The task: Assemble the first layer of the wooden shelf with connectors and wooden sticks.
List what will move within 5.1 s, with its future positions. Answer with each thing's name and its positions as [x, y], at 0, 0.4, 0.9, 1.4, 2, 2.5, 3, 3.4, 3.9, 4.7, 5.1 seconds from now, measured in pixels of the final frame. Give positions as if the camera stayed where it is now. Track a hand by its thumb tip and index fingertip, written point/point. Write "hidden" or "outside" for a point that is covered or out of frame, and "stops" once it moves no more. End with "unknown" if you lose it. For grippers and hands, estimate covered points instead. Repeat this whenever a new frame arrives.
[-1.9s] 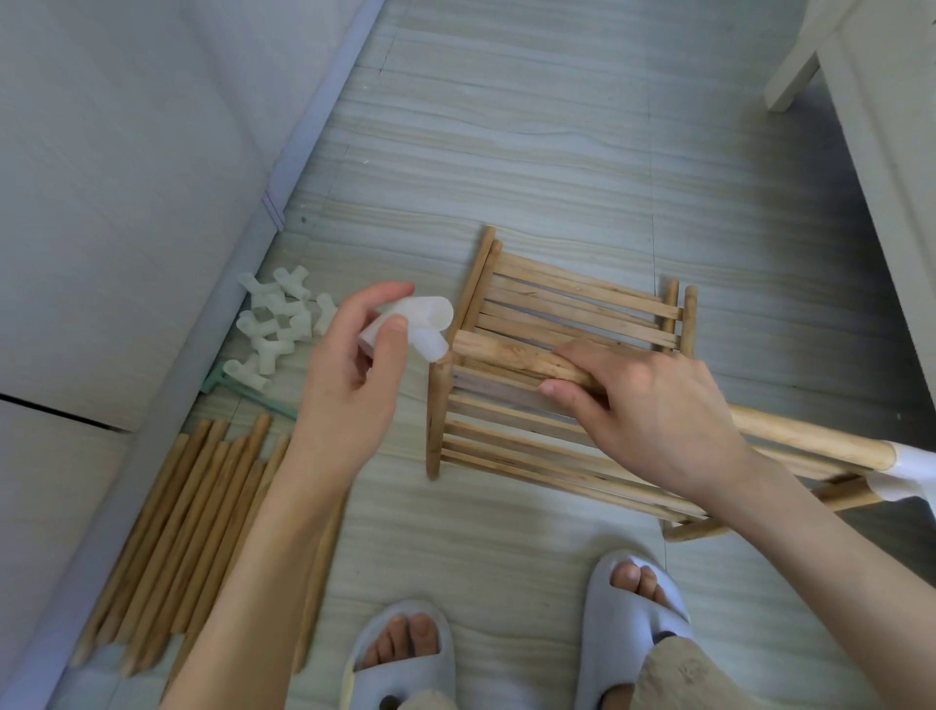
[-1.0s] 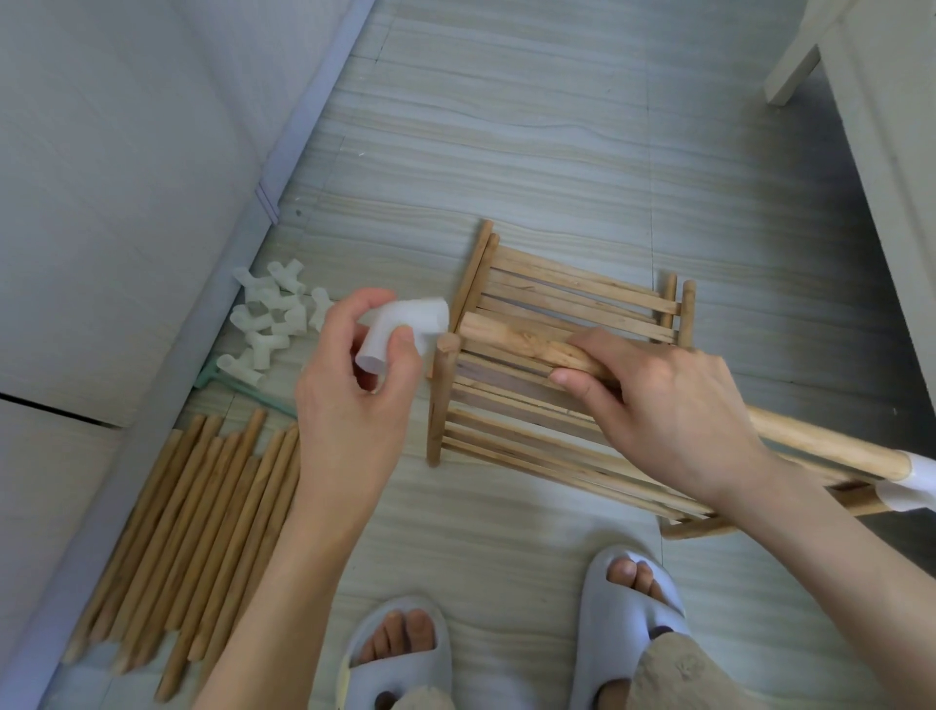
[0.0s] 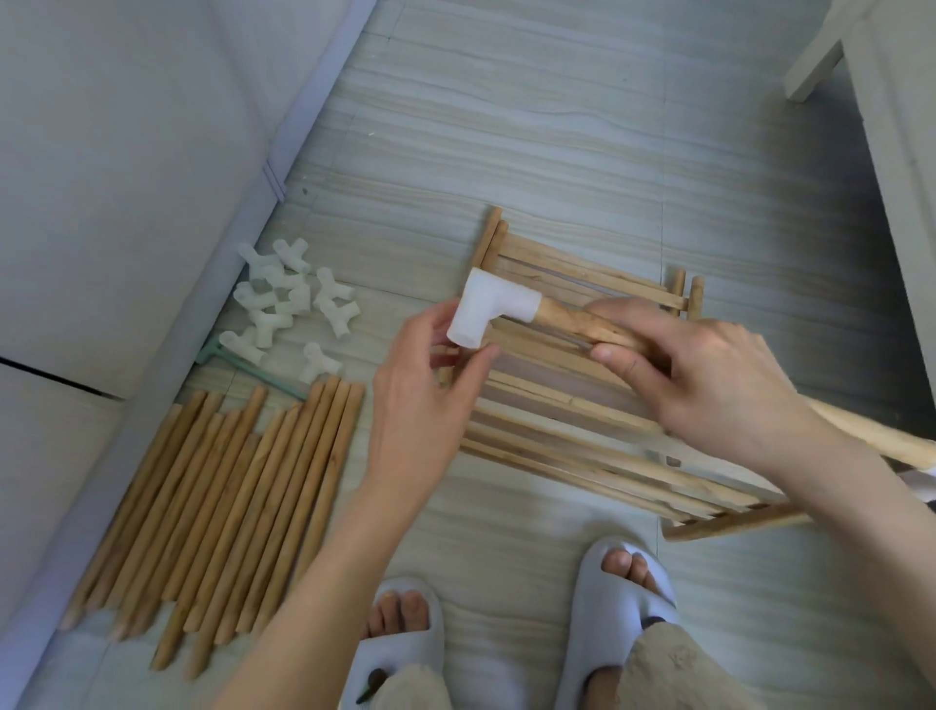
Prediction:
slatted wooden shelf panel with side rod: [600, 417] [607, 426] [606, 379] [589, 412] [597, 459] [535, 513] [545, 537] [546, 589] [556, 547] [566, 556] [529, 552]
white plastic corner connector: [490, 303] [499, 283] [597, 161] [928, 279] [865, 440] [798, 474] [830, 525] [792, 540] [798, 638] [802, 656] [866, 630]
left hand: [499, 348]/[469, 301] [492, 341]/[477, 316] [557, 238]/[536, 173] [837, 318]/[816, 240] [806, 424]/[782, 405] [856, 528]/[744, 500] [822, 506]/[732, 527] [824, 559]/[736, 538] [858, 666]/[734, 624] [857, 695]/[740, 640] [917, 655]/[780, 646]
right hand: [597, 335]/[576, 304] [608, 328]/[571, 307] [695, 193]/[641, 239] [916, 233]/[863, 250] [844, 413]/[824, 438] [800, 471]/[774, 441] [822, 482]/[750, 468] [775, 436]/[770, 523] [819, 544]/[783, 608] [819, 556]/[782, 629] [855, 481]/[792, 582]

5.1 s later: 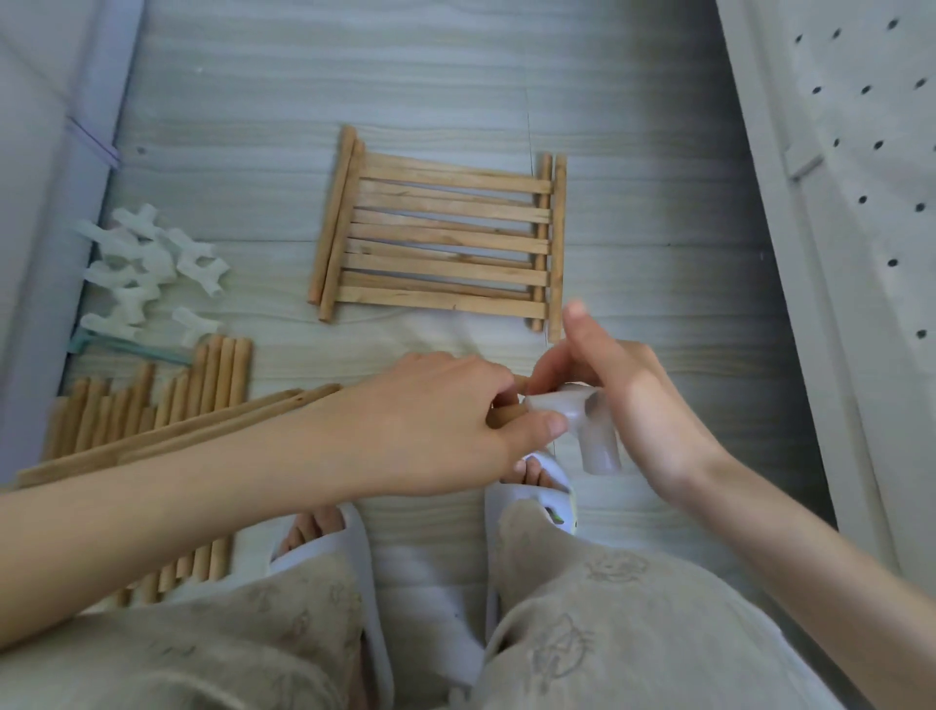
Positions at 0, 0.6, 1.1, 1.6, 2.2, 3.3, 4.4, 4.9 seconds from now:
slatted wooden shelf panel with side rod: [256, 417] [292, 431] [283, 421] [362, 318] hidden [458, 474] [443, 448] [428, 303]
white plastic corner connector: [581, 417] [552, 442] [549, 408] hidden hidden [91, 7] hidden hidden
left hand: [579, 419]/[507, 446] [557, 452]/[486, 487] [552, 402]/[473, 436] unknown
right hand: [562, 298]/[533, 397] [544, 322]/[523, 424] [526, 282]/[514, 374] [417, 143]/[434, 197] unknown

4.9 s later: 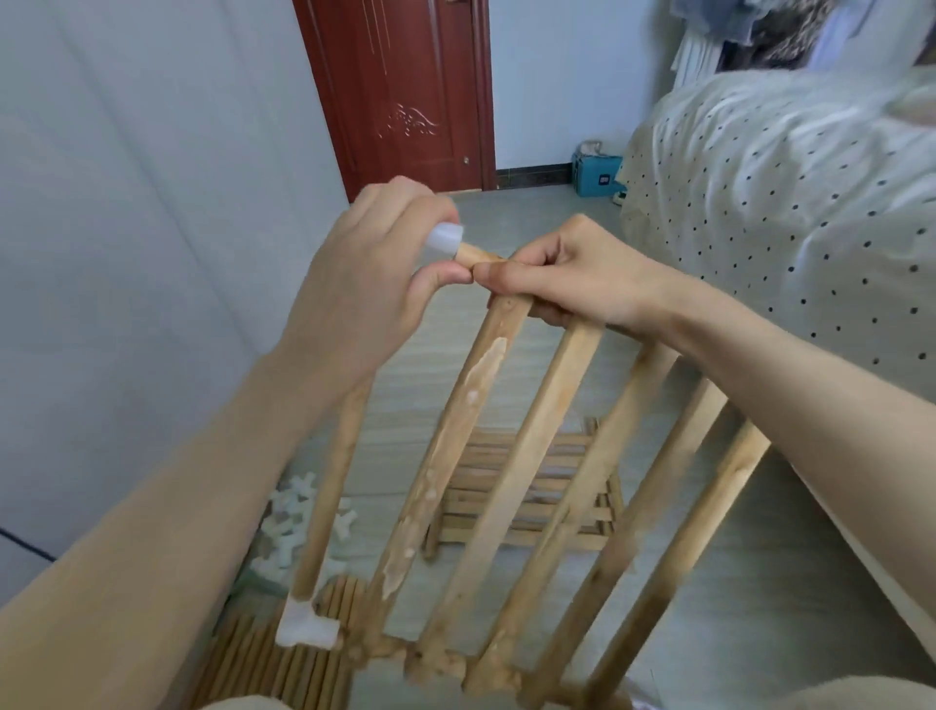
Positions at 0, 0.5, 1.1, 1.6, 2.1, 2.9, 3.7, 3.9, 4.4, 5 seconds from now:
slatted wooden shelf panel with side rod: [548, 490] [699, 135] [683, 670] outside outside outside outside outside [757, 308] [551, 519]
white plastic corner connector: [442, 237] outside [431, 360] [432, 496] [414, 511] [415, 524] [423, 462] [425, 447] outside [422, 421]
left hand: [470, 255]/[445, 228] outside [481, 365]/[449, 338] [479, 505]/[446, 462] [459, 516]/[429, 510] [470, 531]/[425, 513] [467, 509]/[447, 451] [393, 419]/[436, 452] outside [413, 384]/[407, 384]
right hand: [467, 273]/[515, 313] outside [454, 357]/[538, 418] [459, 474]/[521, 525] [458, 449]/[515, 517] [468, 446]/[517, 514] [487, 445]/[510, 497] [495, 380]/[533, 446] outside [481, 411]/[493, 428]

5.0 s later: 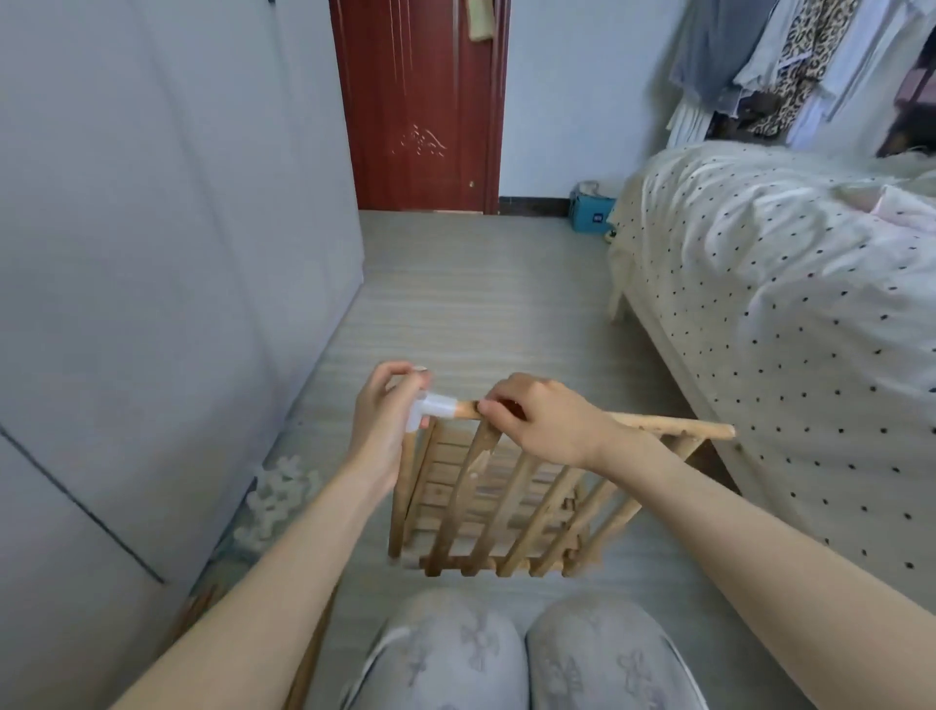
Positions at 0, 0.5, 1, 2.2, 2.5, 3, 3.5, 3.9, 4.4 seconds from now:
slatted wooden shelf panel with side rod: [526, 495] [499, 520] [481, 499] [477, 483] [471, 485] [473, 495] [489, 500] [522, 477] [591, 498]
white plastic corner connector: [427, 405] [389, 487] [397, 476] [404, 477] [403, 481] [407, 486] [414, 484] [496, 420] [546, 382]
left hand: [423, 375]/[419, 373] [402, 455]/[403, 460] [397, 424]/[397, 427] [409, 425]/[461, 461] [406, 427]/[448, 467] [414, 440]/[440, 477] [417, 449]/[416, 470] [477, 361]/[496, 408] [543, 359]/[538, 384]
right hand: [479, 400]/[486, 417] [456, 486]/[483, 494] [453, 462]/[478, 474] [462, 470]/[481, 462] [461, 473]/[474, 477] [458, 479]/[473, 483] [472, 469]/[481, 442] [539, 450]/[560, 439] [543, 440]/[556, 439]

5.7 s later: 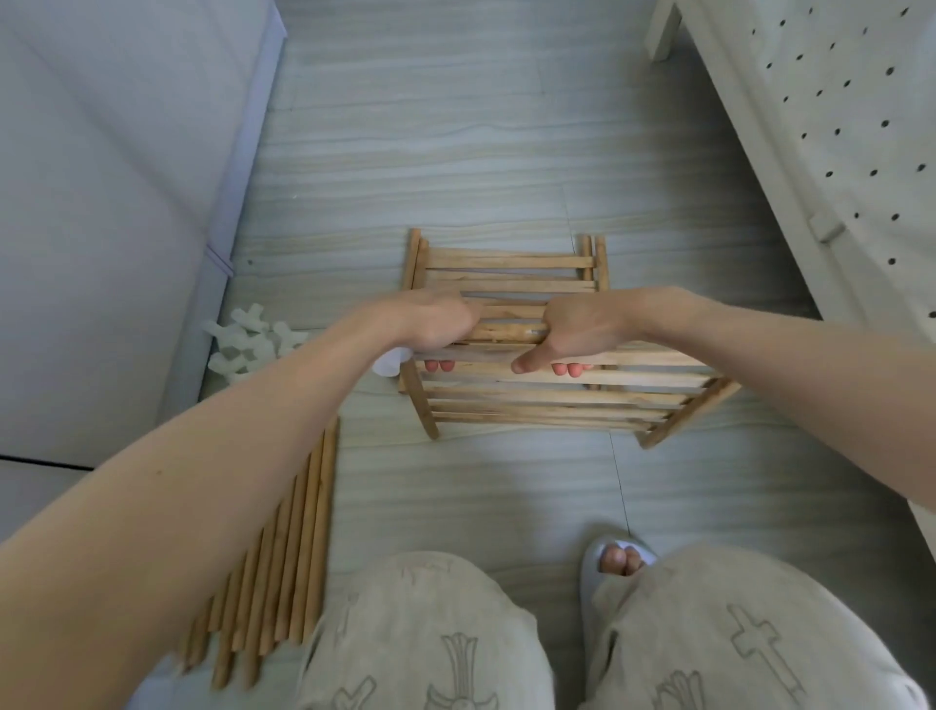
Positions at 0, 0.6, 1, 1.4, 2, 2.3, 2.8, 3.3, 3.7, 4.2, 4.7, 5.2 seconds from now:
slatted wooden shelf panel with side rod: [563, 384] [568, 385] [561, 387] [554, 378] [527, 403] [455, 340] [427, 308] [431, 288] [435, 349] [447, 388] [422, 389] [404, 342]
white plastic corner connector: [390, 360] [389, 375] [396, 352] [403, 329] [360, 218] [459, 46] [675, 404] [714, 402] [592, 402] [533, 459] [510, 460] [466, 383]
left hand: [474, 304]/[463, 357] [480, 300]/[454, 346] [469, 300]/[451, 345] [404, 220]/[437, 242] [379, 307]/[345, 269] [316, 228]/[313, 231] [490, 235]/[532, 147] [303, 223]/[287, 176] [368, 289]/[381, 291] [432, 335]/[444, 325] [292, 417]/[310, 395] [296, 399]/[283, 378]
right hand: [504, 366]/[556, 374] [505, 374]/[551, 378] [522, 374]/[579, 387] [547, 313]/[580, 301] [566, 273]/[567, 265] [589, 264]/[576, 259] [507, 300]/[513, 272] [584, 278]/[596, 284] [580, 330]/[617, 360] [485, 343]/[500, 349] [399, 342]/[414, 314] [384, 313]/[396, 317]

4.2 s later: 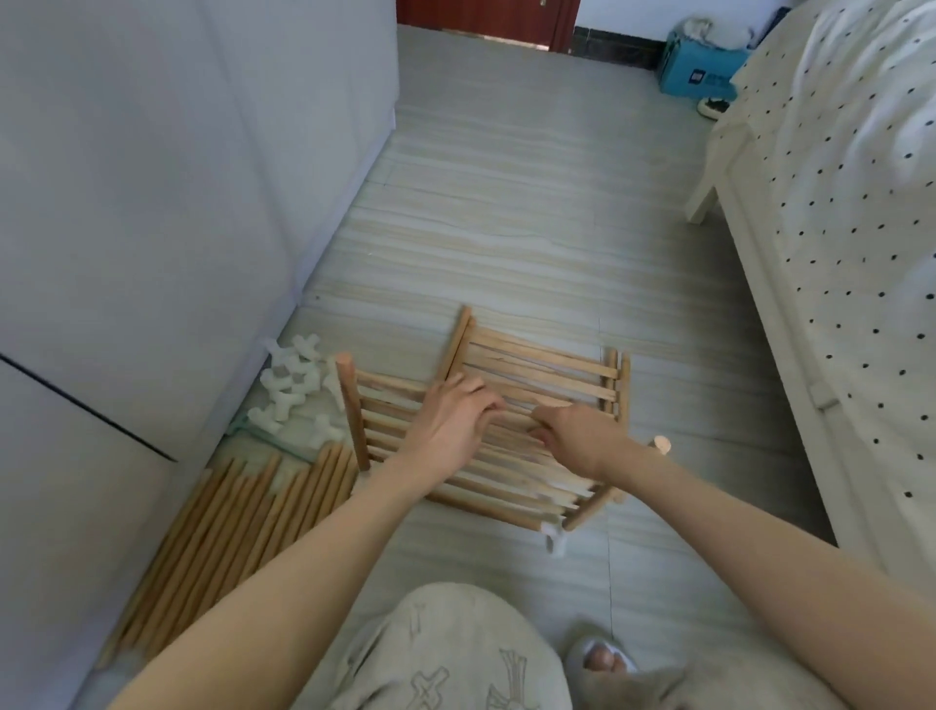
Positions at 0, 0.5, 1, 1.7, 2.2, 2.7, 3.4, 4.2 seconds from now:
slatted wooden shelf panel with side rod: [490, 454] [465, 449] [462, 405] [474, 431] [497, 445] [502, 437] [498, 439] [502, 447]
white plastic corner connector: [553, 536] [531, 532] [510, 454] [542, 495] [568, 511] [567, 506] [559, 505] [562, 515]
white plastic corner connector: [325, 430] [325, 430] [330, 430] [291, 370] [324, 375] [368, 356] [360, 373] [368, 377]
left hand: [492, 405]/[501, 399] [347, 446]/[367, 430] [329, 430]/[320, 407] [304, 372]/[282, 337] [327, 378]/[331, 342] [366, 362]/[356, 326] [368, 337]/[373, 354] [344, 333]/[359, 351]
right hand: [530, 423]/[539, 431] [458, 404]/[472, 383] [449, 377]/[461, 383] [442, 392]/[454, 402] [448, 404]/[457, 412] [453, 389]/[460, 398] [452, 402]/[464, 413] [450, 407]/[465, 420]

